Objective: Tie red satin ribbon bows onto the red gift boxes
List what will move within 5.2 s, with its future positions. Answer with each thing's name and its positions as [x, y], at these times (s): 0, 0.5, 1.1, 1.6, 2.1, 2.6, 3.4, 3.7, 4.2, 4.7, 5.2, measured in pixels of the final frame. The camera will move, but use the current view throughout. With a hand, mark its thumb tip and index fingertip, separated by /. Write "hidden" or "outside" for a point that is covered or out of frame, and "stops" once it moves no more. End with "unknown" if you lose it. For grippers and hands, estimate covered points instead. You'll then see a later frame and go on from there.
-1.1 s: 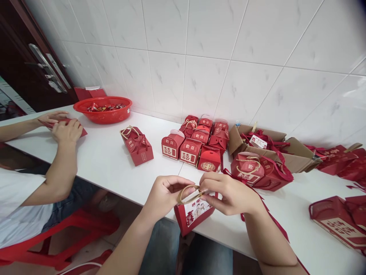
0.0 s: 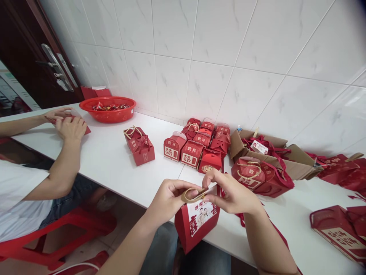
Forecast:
red gift box with couple picture and gold strap: [198, 220] [200, 222] [195, 204] [190, 191] [195, 185] [194, 188] [197, 189] [201, 190] [207, 195] stops
left hand: [200, 191]/[204, 189] [203, 191]/[206, 189] [194, 203]/[206, 202] [189, 199]/[199, 196] [194, 189]/[194, 177] [194, 185]/[194, 180] [195, 178]/[196, 178] [200, 175]/[201, 174] [206, 178]/[207, 173] [206, 177]/[205, 170] [203, 179]/[201, 170]
right hand: [204, 199]/[207, 188] [206, 201]/[207, 191] [205, 199]/[208, 194] [207, 198]/[205, 197] [198, 179]/[198, 176] [198, 179]/[197, 179] [199, 179]/[197, 174] [205, 176]/[205, 175] [213, 179]/[213, 178] [213, 179]/[212, 177] [209, 182]/[212, 175]

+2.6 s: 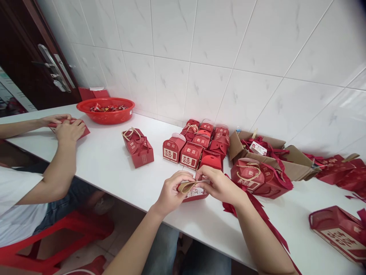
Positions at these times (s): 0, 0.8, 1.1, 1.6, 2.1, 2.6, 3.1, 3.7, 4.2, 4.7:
red gift box with couple picture and gold strap: [194, 191] [197, 192] [201, 193] [207, 198] [206, 197] [205, 198] [202, 195] [245, 211] outside outside
left hand: [194, 187]/[194, 183] [195, 180]/[196, 180] [200, 177]/[201, 176] [206, 180]/[207, 176] [206, 179]/[205, 172] [203, 181]/[201, 172] [191, 188]/[196, 178] [186, 185]/[193, 185] [189, 186]/[188, 176] [189, 188]/[188, 177]
right hand: [199, 182]/[197, 182] [199, 181]/[197, 177] [206, 178]/[205, 178] [213, 182]/[213, 181] [213, 181]/[212, 179] [209, 184]/[212, 177] [208, 181]/[211, 177] [265, 209]/[270, 208] outside outside

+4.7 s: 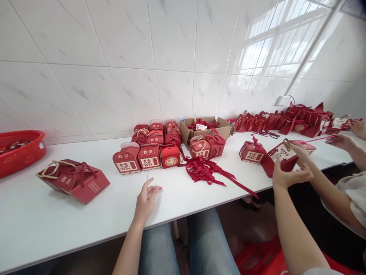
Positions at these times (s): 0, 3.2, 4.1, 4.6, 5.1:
red gift box with dark red cord: [86, 184] [86, 184] [174, 170] stops
red gift box with beige rope handle: [57, 174] [137, 175] [151, 170] stops
red gift box with rounded flaps: hidden [62, 178] [62, 178] [58, 178] [83, 183]
left hand: [158, 187]/[154, 179] [140, 182]/[131, 173] [129, 184]/[120, 166] [70, 175]/[16, 172] [86, 194]/[37, 183]
right hand: [277, 160]/[302, 161] [217, 169]/[220, 157] [176, 174]/[176, 161] [185, 166]/[186, 154] [185, 165]/[187, 154]

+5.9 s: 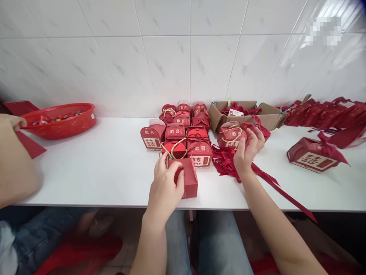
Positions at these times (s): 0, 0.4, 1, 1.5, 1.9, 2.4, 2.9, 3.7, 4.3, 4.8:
red gift box with rounded flaps: [184, 177] [184, 173] [184, 173] [178, 177] [160, 180] [156, 174] [153, 171] [165, 172] [167, 175] [168, 175]
red satin ribbon: [283, 194] [279, 186] [277, 184] [300, 143] hidden [191, 171] [192, 175] [197, 178] stops
left hand: [182, 171]/[184, 168] [182, 167]/[181, 160] [179, 163]/[176, 156] [173, 167]/[172, 157] [157, 171]/[154, 162] [152, 167]/[146, 164] [158, 169]/[150, 158] [171, 170]/[171, 162] [172, 170]/[174, 164] [174, 169]/[177, 162]
right hand: [244, 138]/[246, 128] [318, 203]/[318, 197] [306, 201]/[306, 207] outside [227, 108]/[229, 113] [173, 161]/[178, 167] [178, 164]/[177, 158] [184, 162]/[171, 161] [189, 160]/[181, 160] [184, 162]/[174, 160]

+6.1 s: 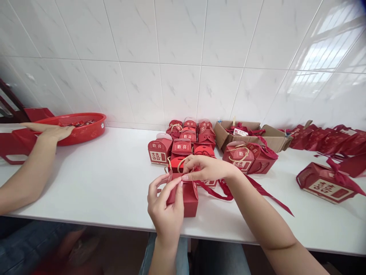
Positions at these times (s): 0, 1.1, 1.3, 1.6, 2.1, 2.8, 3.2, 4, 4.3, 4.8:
red gift box with rounded flaps: [185, 195] [182, 197] [183, 198] [185, 199] [186, 200] [187, 201] [188, 201] [191, 201] stops
red satin ribbon: [216, 194] [201, 198] [204, 199] [205, 198] [206, 198] [206, 198] [208, 197] [159, 178] stops
left hand: [179, 184]/[179, 179] [162, 183]/[160, 181] [164, 182]/[161, 181] [166, 184]/[163, 182] [169, 184]/[168, 180] [168, 183]/[170, 191] [166, 184]/[167, 193] [117, 173]/[116, 179] [115, 171]/[114, 176] [96, 162]/[102, 168]

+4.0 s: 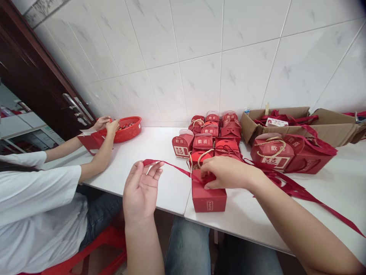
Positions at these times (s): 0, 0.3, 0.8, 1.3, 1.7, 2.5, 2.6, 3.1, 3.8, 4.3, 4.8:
red gift box with rounded flaps: [209, 192] [209, 192] [209, 191] [209, 191] [209, 191] [209, 191] [209, 191] [209, 191] [221, 199] [208, 201] [207, 211]
red satin ribbon: [177, 168] [178, 169] [176, 168] [180, 166] [178, 165] [181, 163] [183, 163] [178, 145] [195, 143] [192, 140] [197, 141]
left hand: [144, 162]/[144, 166] [142, 160]/[142, 164] [129, 153]/[133, 157] [138, 147]/[134, 141] [126, 139]/[117, 131] [122, 120]/[112, 111] [128, 115]/[116, 104] [160, 90]/[152, 78] [195, 90]/[189, 89] [191, 89]/[185, 88] [202, 93]/[196, 93]
right hand: [209, 186]/[205, 182] [211, 181]/[213, 185] [208, 184]/[207, 177] [233, 179]/[229, 174] [242, 170]/[239, 164] [255, 135]/[248, 131] [256, 151]/[242, 131] [232, 115]/[233, 131] [227, 92]/[219, 101] [252, 97]/[242, 111] [265, 95]/[250, 109]

